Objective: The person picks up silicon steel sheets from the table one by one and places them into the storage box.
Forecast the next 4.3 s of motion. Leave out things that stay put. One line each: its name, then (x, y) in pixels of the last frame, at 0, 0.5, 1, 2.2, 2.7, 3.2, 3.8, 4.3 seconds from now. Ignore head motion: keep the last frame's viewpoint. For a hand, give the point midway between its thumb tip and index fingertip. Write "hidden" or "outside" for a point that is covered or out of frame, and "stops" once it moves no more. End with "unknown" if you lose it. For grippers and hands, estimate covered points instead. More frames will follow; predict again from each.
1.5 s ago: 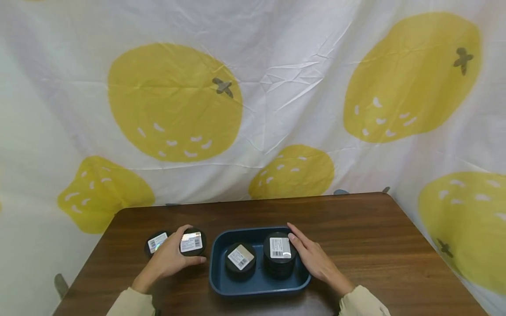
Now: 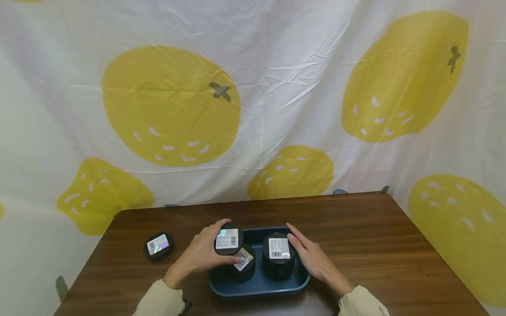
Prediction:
round black silicon steel sheet with label: (229, 240) (234, 243) (238, 246) (242, 252) stops
left hand: (239, 233) (245, 237) (249, 240) (251, 246) stops

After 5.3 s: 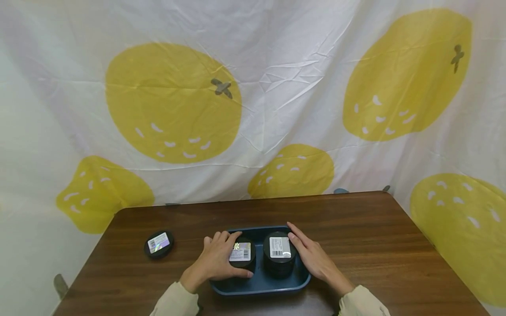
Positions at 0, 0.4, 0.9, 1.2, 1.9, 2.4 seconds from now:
left hand: (250, 247) (250, 246) (250, 245) (249, 242) (229, 234) (200, 237)

